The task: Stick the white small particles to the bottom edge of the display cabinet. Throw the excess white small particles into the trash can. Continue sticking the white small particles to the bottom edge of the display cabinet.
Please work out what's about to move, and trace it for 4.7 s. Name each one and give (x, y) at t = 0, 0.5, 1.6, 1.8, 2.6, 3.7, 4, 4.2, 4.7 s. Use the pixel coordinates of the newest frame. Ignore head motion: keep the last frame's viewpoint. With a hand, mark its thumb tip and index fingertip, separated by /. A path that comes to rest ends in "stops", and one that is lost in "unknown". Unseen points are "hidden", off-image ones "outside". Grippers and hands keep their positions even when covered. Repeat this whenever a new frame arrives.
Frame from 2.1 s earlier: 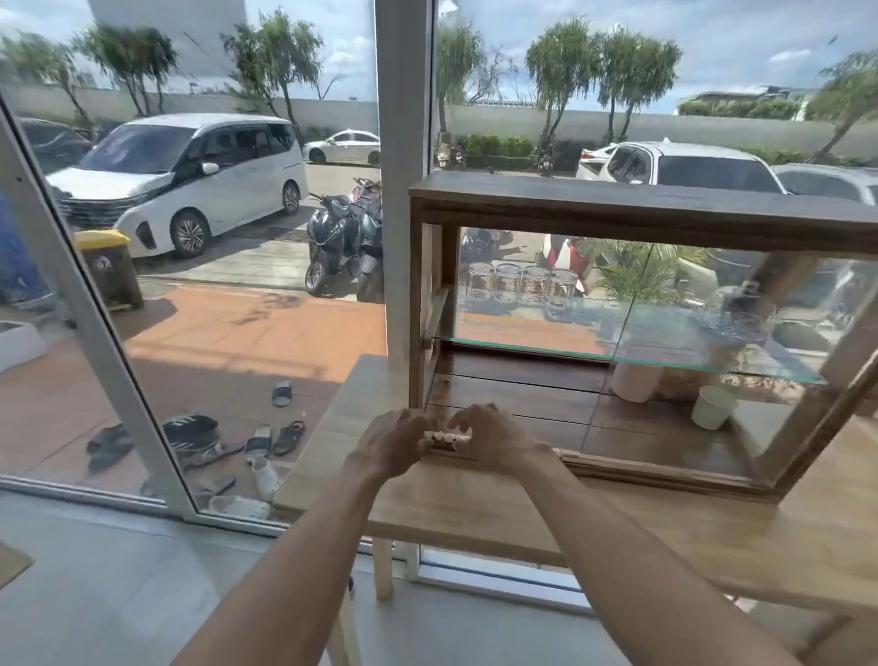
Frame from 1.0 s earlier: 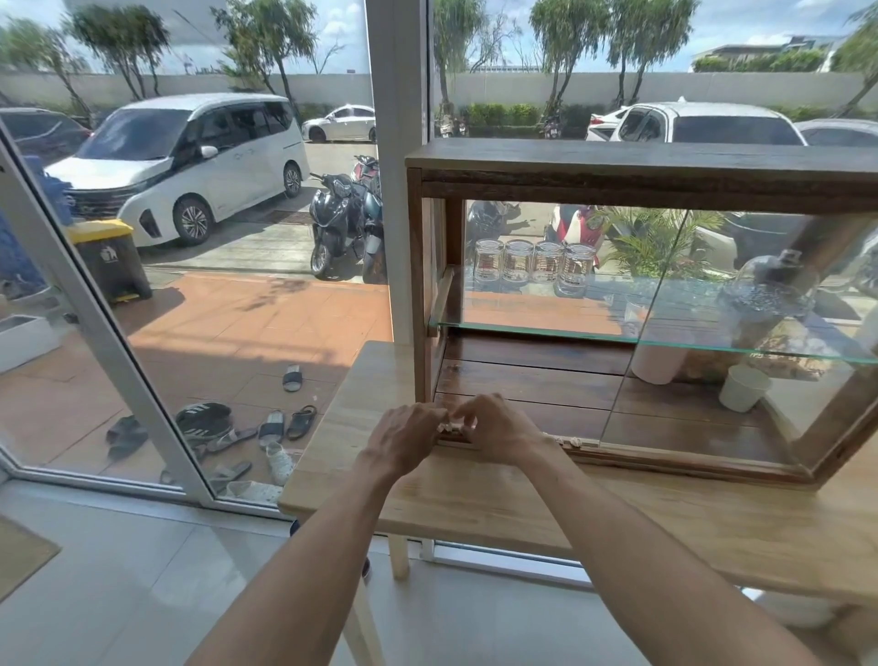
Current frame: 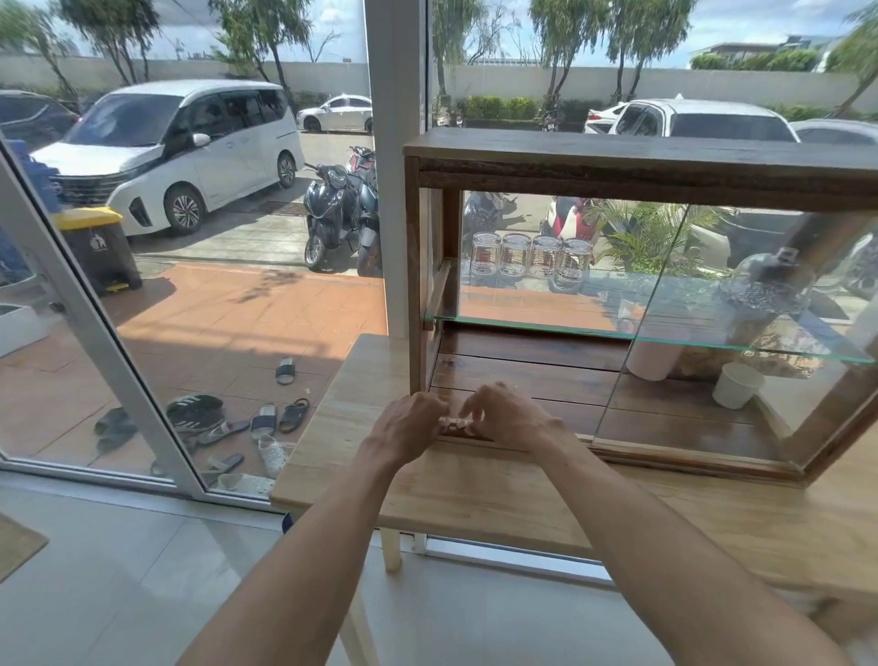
small white particle: hidden (446, 421) (412, 413) (372, 436) outside outside outside outside hidden
small white particle: hidden (457, 422) (440, 407) (406, 430) outside outside outside outside hidden
left hand: (445, 417)/(444, 416) (442, 419)/(446, 423) (425, 426)/(424, 424) (399, 457)/(392, 453) outside outside outside (205, 665)/(200, 659) (427, 474)/(421, 463)
right hand: (471, 426)/(460, 413) (466, 420)/(455, 413) (458, 422)/(458, 418) (434, 458)/(431, 455) outside outside outside (277, 637)/(280, 618) (464, 500)/(458, 482)

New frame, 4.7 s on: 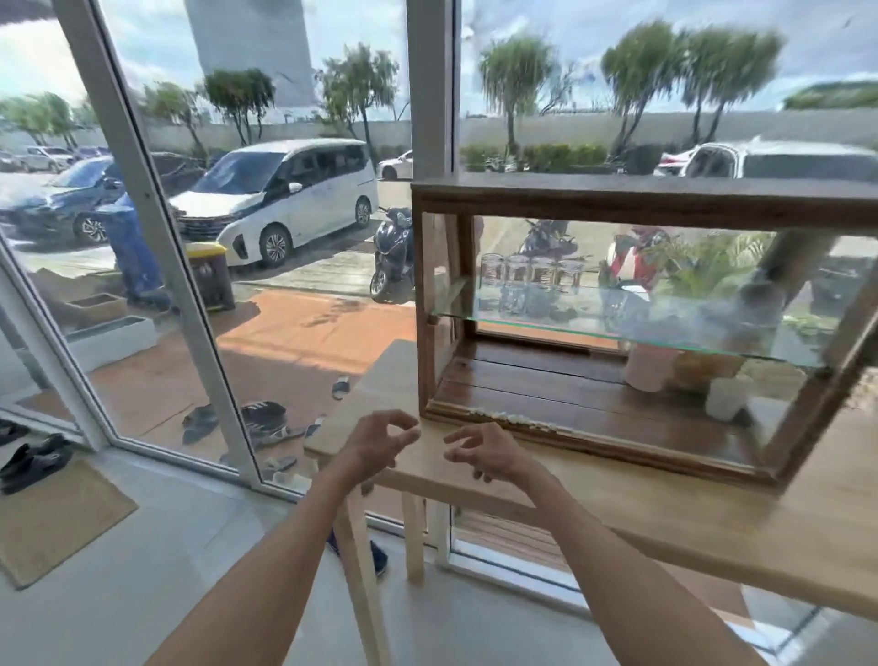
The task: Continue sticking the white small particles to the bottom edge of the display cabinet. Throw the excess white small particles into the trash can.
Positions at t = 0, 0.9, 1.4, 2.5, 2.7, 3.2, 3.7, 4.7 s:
small white particle: hidden hidden (474, 406) (462, 392) (455, 400) (385, 462) (260, 577) outside
small white particle: hidden hidden (485, 403) (478, 390) (467, 398) (406, 460) (286, 567) outside
left hand: (418, 430)/(417, 424) (476, 409)/(478, 399) (480, 408)/(482, 405) (463, 394)/(460, 393) (458, 403)/(455, 401) (386, 464)/(382, 462) (263, 580)/(262, 580) outside
right hand: (446, 455)/(446, 444) (493, 406)/(487, 402) (494, 407)/(484, 407) (475, 395)/(477, 392) (464, 406)/(464, 403) (406, 468)/(402, 462) (288, 576)/(287, 574) outside

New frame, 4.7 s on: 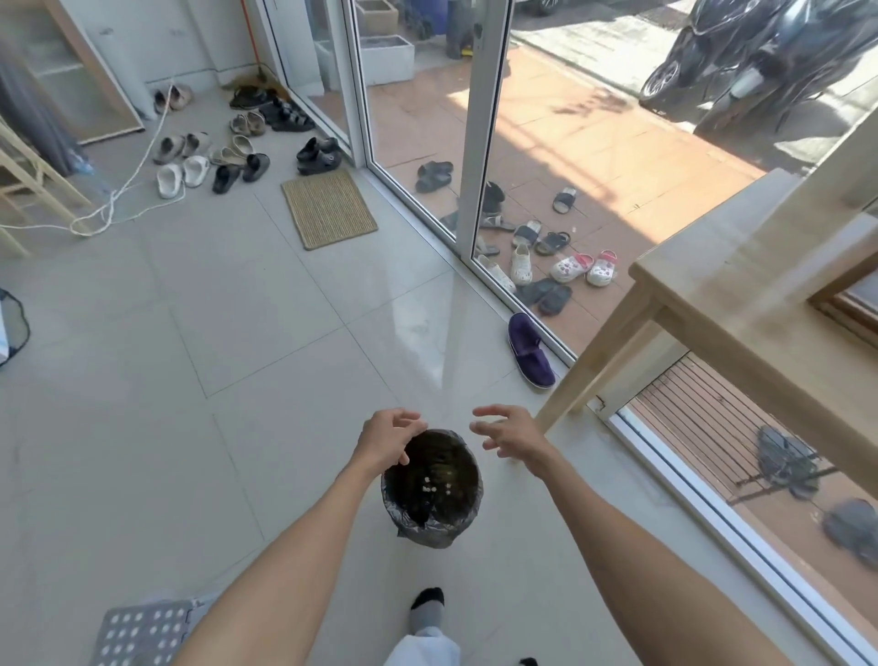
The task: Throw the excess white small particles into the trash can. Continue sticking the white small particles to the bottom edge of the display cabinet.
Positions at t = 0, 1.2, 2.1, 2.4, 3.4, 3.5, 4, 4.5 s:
small white particle: hidden hidden hidden outside outside outside outside (601, 350)
small white particle: hidden hidden hidden outside outside outside outside (638, 359)
left hand: (424, 422)/(418, 419) outside outside outside outside outside (873, 326)/(858, 320) (594, 350)/(588, 348)
right hand: (471, 425)/(473, 416) outside outside outside outside outside outside (632, 361)/(632, 359)

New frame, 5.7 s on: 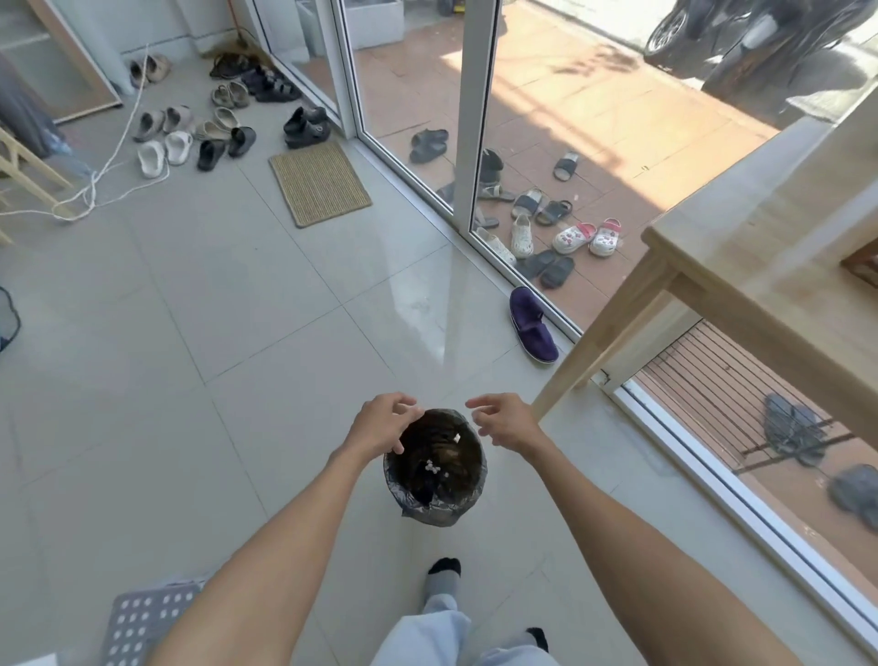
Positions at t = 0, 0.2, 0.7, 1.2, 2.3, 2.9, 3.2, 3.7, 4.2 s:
small white particle: hidden hidden hidden hidden outside outside (825, 316) (492, 342) (429, 417)
small white particle: hidden hidden hidden hidden outside outside outside (548, 350) (474, 413)
left hand: (419, 408)/(413, 404) (424, 398)/(420, 393) (548, 292)/(536, 287) outside outside outside (833, 319)/(824, 309) (494, 342)/(488, 343) (431, 416)/(430, 417)
right hand: (482, 417)/(469, 409) (481, 411)/(469, 402) (588, 308)/(589, 287) outside outside outside outside (548, 351)/(549, 351) (472, 410)/(474, 408)

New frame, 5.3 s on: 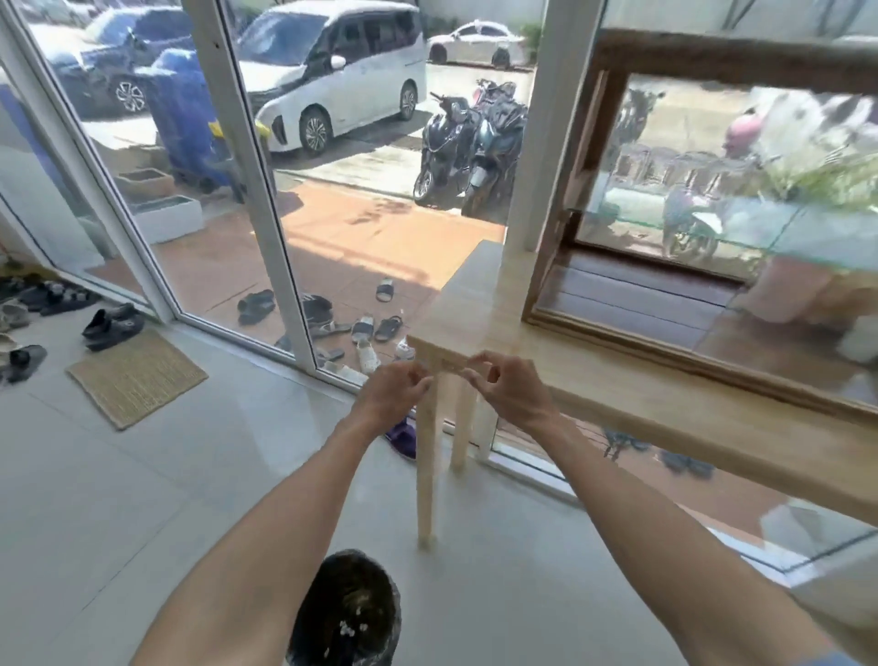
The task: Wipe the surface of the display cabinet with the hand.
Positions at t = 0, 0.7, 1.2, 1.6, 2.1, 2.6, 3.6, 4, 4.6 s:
sliding glass cabinet door: (816, 247) (816, 247) (816, 247) (816, 247) (816, 247) (833, 269) (721, 246) (699, 242) (675, 235)
left hand: (431, 380)/(428, 379) (644, 382)/(631, 366) (666, 433)/(630, 358) stops
right hand: (466, 375)/(466, 366) (725, 406)/(726, 398) (754, 430)/(754, 415) (770, 407)/(767, 385) outside (795, 289)/outside (782, 280)/(876, 243) (753, 278)/(839, 243) (723, 286)/(812, 235)

